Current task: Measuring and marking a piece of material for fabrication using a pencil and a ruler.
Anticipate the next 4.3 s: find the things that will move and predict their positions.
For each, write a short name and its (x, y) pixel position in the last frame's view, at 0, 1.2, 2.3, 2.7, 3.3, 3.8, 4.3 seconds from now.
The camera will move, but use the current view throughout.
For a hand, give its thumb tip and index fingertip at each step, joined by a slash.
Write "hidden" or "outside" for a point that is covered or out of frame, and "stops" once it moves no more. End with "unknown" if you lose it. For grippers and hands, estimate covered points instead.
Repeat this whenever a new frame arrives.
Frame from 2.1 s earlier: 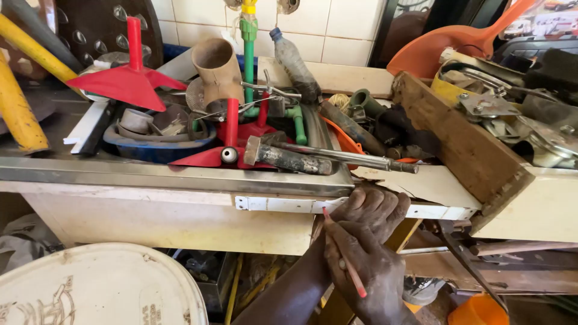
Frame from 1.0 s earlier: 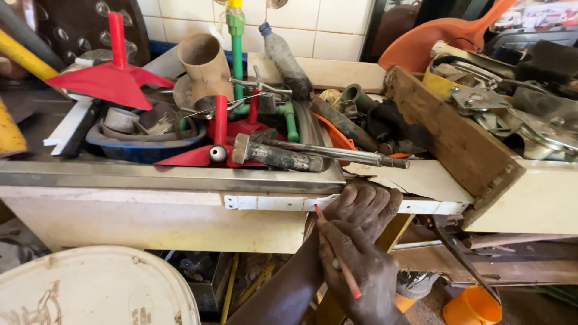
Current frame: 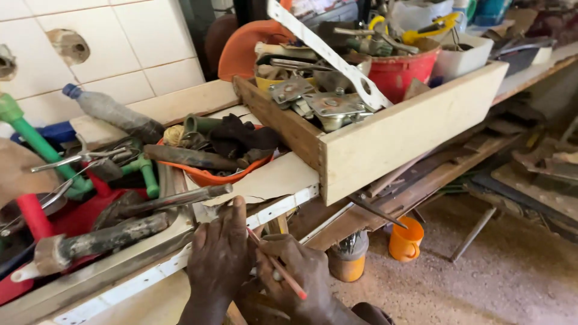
red pencil: (275, 264) (300, 249) (301, 241) (298, 245) (202, 308) (199, 299) outside
small metal screwdriver: (277, 275) (301, 261) (301, 251) (298, 255) (206, 321) (202, 311) outside
left hand: (250, 232)/(235, 199) (257, 233)/(240, 200) (241, 231)/(238, 214) (238, 236)/(236, 215) (240, 240)/(235, 221) (239, 239)/(233, 221) (231, 247)/(226, 225)
right hand: (261, 256)/(266, 245) (282, 239)/(287, 233) (280, 239)/(285, 226) (276, 239)/(283, 232) (190, 305)/(183, 292) (182, 303)/(174, 288) (149, 323)/(131, 310)

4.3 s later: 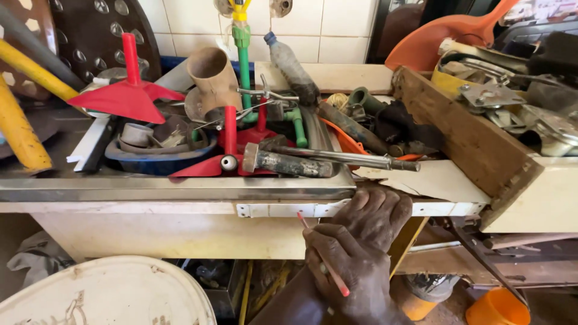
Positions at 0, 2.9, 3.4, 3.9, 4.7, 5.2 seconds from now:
white metal strip with holes: (361, 209) hidden outside stops
red pencil: (323, 255) hidden hidden outside outside hidden
small metal screwdriver: (324, 268) hidden hidden outside hidden hidden

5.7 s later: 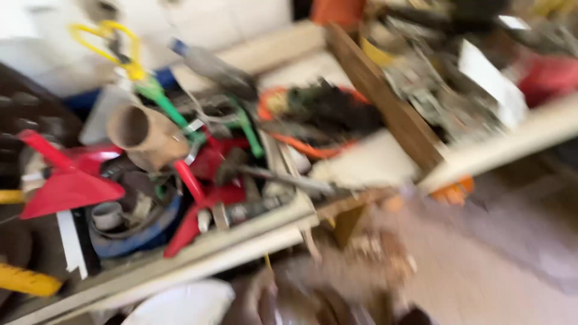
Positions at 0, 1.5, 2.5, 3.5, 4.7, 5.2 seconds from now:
small metal screwdriver: hidden (294, 282) (289, 271) (290, 270) (293, 271) (292, 266)
left hand: (275, 302)/(272, 286) (283, 266)/(254, 248) (286, 259)/(256, 241) (277, 257)/(256, 242) stops

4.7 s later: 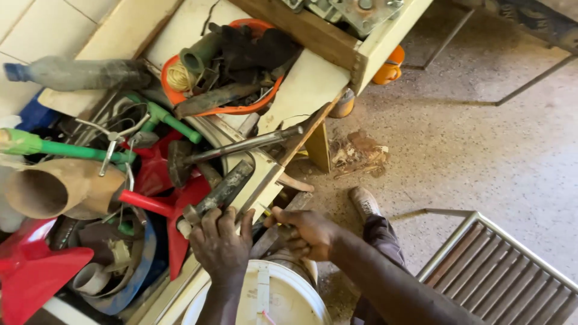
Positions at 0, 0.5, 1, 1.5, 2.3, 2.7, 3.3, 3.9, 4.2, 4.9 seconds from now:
small metal screwdriver: (275, 218) (271, 214) (269, 218) (268, 218) (274, 214) (276, 221) (291, 201) (293, 199) (298, 206) (291, 201)
left hand: (251, 213)/(229, 213) (253, 216)/(228, 217) (250, 214)/(227, 215) (249, 211)/(227, 213) (250, 211)/(228, 212) (249, 217)/(225, 214) (261, 211)/(239, 203) (277, 196)/(253, 182) (278, 196)/(251, 183) (280, 191)/(253, 183)
right hand: (273, 223)/(267, 237) (278, 222)/(279, 219) (271, 227)/(275, 233) (267, 231)/(270, 222) (277, 211)/(266, 227) (278, 228)/(281, 234) (297, 212)/(294, 195) stops

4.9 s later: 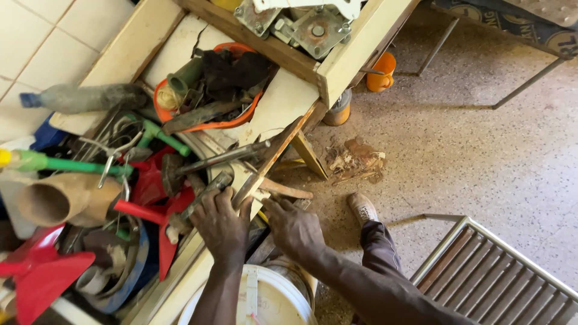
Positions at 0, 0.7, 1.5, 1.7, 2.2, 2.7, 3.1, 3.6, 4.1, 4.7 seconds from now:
right hand: (271, 217)/(267, 199) (272, 210)/(267, 214) (267, 202)/(262, 218) (268, 214)/(270, 221) (273, 217)/(269, 208) (263, 210)/(265, 200) (266, 203)/(265, 214) (265, 213)/(262, 200) (265, 201)/(256, 212) (260, 207)/(259, 210)

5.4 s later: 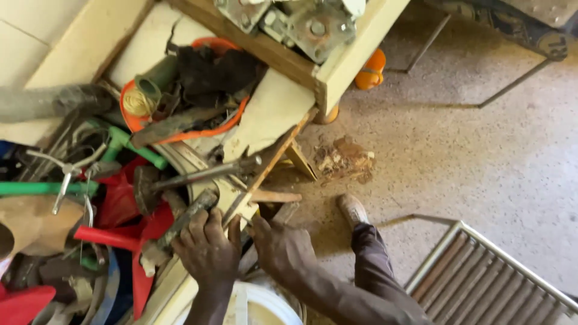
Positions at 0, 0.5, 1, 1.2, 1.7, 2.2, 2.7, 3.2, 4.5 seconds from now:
small metal screwdriver: (250, 224) (255, 222) (282, 202) (293, 192) (326, 167) (326, 171) (326, 169) (323, 169) (312, 165)
left hand: (238, 214)/(214, 211) (238, 214)/(216, 211) (238, 223)/(211, 217) (234, 224)/(211, 218) (283, 198)/(272, 178) (286, 171)/(275, 149) (290, 162)/(278, 155) (289, 162)/(278, 159) (293, 161)/(280, 160)
right hand: (256, 228)/(257, 221) (260, 219)/(256, 235) (271, 239)/(278, 239) (321, 219)/(318, 224) (334, 175)/(329, 164) (329, 180)/(325, 168) (333, 181)/(326, 163) (329, 179)/(321, 162) (324, 177)/(319, 162)

